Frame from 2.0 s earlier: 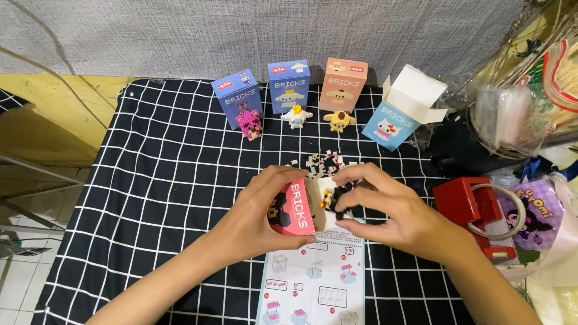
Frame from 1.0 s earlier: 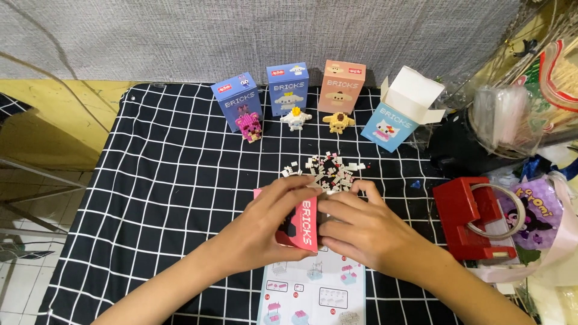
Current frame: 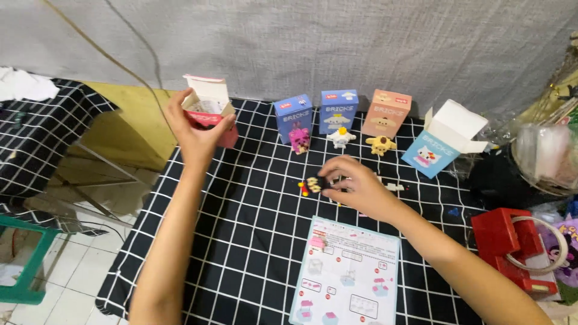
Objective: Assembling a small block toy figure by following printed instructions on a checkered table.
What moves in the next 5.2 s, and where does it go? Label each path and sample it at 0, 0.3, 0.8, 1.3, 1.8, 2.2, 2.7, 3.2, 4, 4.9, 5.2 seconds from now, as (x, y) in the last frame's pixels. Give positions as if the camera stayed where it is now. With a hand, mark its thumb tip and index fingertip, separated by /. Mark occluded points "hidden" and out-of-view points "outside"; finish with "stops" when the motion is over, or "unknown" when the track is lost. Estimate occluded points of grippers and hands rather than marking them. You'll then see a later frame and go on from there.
pink-red BRICKS box: (210, 113) (219, 116) (235, 124) (236, 125) (232, 125) (231, 123) (227, 125) (227, 127) (231, 129) (235, 125) (236, 123)
black mouse brick figure: (315, 185) (260, 168) (253, 160) (245, 157) stops
left hand: (233, 117)/(191, 90) (243, 116)/(192, 90) (234, 131)/(201, 103) (234, 127)/(211, 115) (229, 127)/(208, 114) (228, 126)/(211, 105) (222, 129)/(215, 117) (202, 109)/(215, 115) (224, 116)/(226, 110) (232, 127)/(237, 117) (236, 127)/(240, 118)
right hand: (325, 194)/(322, 175) (271, 172)/(261, 164) (263, 154)/(257, 156) (258, 149)/(246, 151) (260, 149)/(248, 152) (251, 149)/(244, 149) (245, 140)/(239, 117) (247, 134)/(232, 120) (254, 141)/(241, 126) (243, 160)/(237, 148) (247, 156)/(240, 145)

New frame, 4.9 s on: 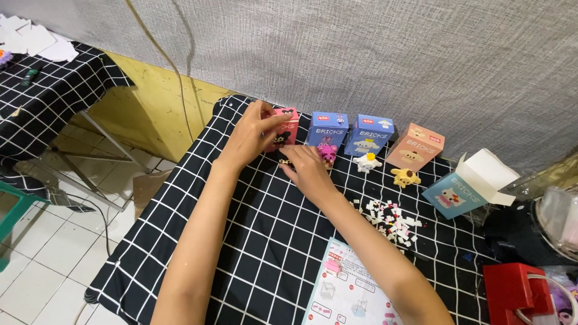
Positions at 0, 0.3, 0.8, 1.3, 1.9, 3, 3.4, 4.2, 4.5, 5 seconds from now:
pink and white brick assembly: (332, 265) (332, 265) (332, 265) (332, 265) (332, 265) (338, 267) (339, 262) (339, 264) (341, 265) (344, 270)
left hand: (278, 129)/(287, 121) (282, 131)/(288, 122) (287, 130)/(293, 121) (287, 123)/(288, 110) (337, 301)/(349, 268) (341, 272)/(345, 258) (341, 267)/(343, 255) (343, 271)/(352, 251) (343, 271)/(354, 254) (350, 275)/(354, 257)
right hand: (281, 164)/(278, 151) (285, 161)/(281, 149) (288, 157)/(284, 149) (314, 159)/(311, 150) (400, 231)/(396, 223) (387, 252)/(382, 249) (383, 246)/(381, 248) (347, 271)/(347, 264) (348, 271)/(350, 263) (348, 272)/(343, 254)

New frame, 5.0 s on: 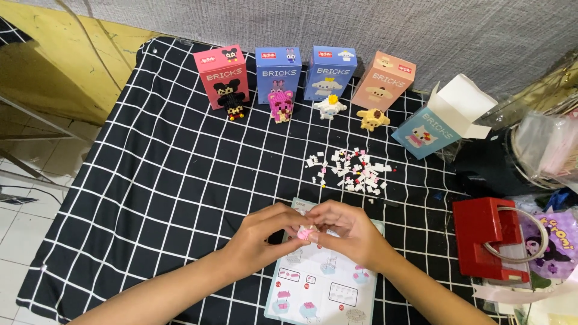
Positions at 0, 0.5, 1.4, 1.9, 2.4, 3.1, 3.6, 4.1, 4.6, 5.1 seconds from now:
pink and white brick assembly: (307, 234) (306, 225) (307, 220) (303, 203) (319, 207) (316, 220) (315, 223) (311, 225) stops
printed instruction sheet: (324, 265) (324, 265) (324, 265) (324, 265) (328, 265) (324, 255) stops
left hand: (309, 243)/(312, 224) (308, 237)/(310, 218) (306, 232)/(311, 212) (302, 217)/(301, 197) (317, 220)/(319, 199) (315, 232)/(319, 217) (310, 236)/(317, 218) (307, 237)/(315, 220) stops
right hand: (309, 239)/(303, 219) (317, 223)/(305, 209) (315, 227)/(310, 211) (368, 234)/(358, 210) (360, 298)/(351, 230) (372, 243)/(370, 222) (345, 311)/(331, 251) (346, 306)/(331, 245) stops

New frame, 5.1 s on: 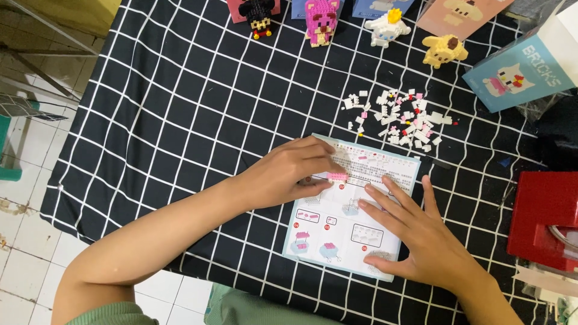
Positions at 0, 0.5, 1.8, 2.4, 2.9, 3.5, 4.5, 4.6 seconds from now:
pink and white brick assembly: (337, 177) (338, 178) (337, 173) (333, 166) (328, 161) (327, 157) stops
left hand: (329, 188)/(343, 172) (328, 189)/(343, 174) (329, 183)/(336, 173) (327, 176)/(332, 163) (326, 174)/(329, 157) (323, 169)/(328, 153) (325, 165)/(333, 150) (325, 166)/(334, 150)
right hand: (365, 263)/(359, 202) (435, 176)/(435, 161) (424, 94)/(420, 94) (384, 142)/(379, 142) (341, 167)/(340, 168) (343, 169)/(347, 174) (332, 159)/(326, 153) (332, 158)/(328, 154)

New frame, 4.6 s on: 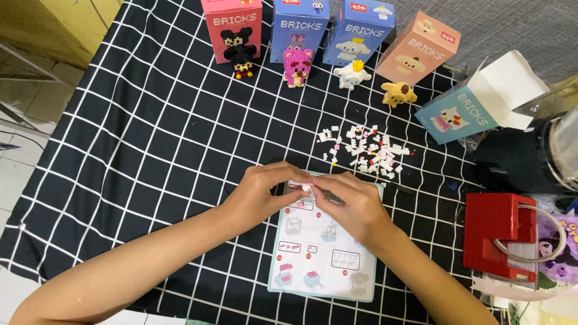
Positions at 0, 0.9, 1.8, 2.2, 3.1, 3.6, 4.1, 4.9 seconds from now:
left hand: (307, 195)/(314, 181) (308, 195)/(311, 183) (310, 199)/(315, 179) (303, 194)/(312, 183) (311, 200)/(317, 183) (311, 198)/(317, 172) (313, 210)/(321, 184) (305, 205)/(316, 183)
right hand: (312, 188)/(308, 184) (312, 184)/(309, 185) (310, 188)/(311, 181) (308, 189)/(309, 180) (317, 194)/(314, 183) (313, 193)/(312, 174) (315, 205)/(317, 193) (329, 202)/(325, 193)

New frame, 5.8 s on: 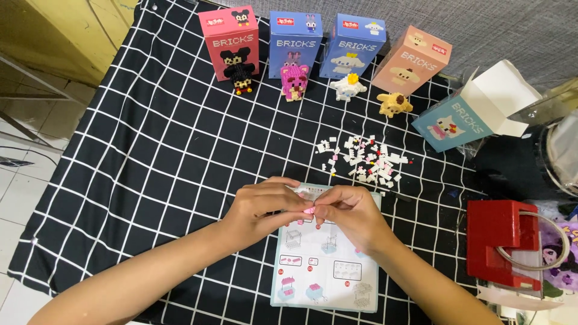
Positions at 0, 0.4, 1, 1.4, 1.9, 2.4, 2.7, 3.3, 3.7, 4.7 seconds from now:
small pink brick piece: (309, 210) (307, 213) (303, 211) (304, 223) (323, 205) (314, 198) hidden hidden hidden hidden
left hand: (311, 217)/(312, 209) (310, 216)/(311, 213) (311, 218)/(305, 210) (310, 226)/(303, 222) (288, 213)/(318, 201) (300, 213)/(306, 190) (299, 212)/(299, 196) (300, 210)/(297, 203) stops
right hand: (315, 212)/(315, 206) (320, 220)/(321, 217) (325, 210)/(317, 199) (307, 228)/(303, 219) (329, 210)/(323, 197) (316, 202)/(310, 195) stops

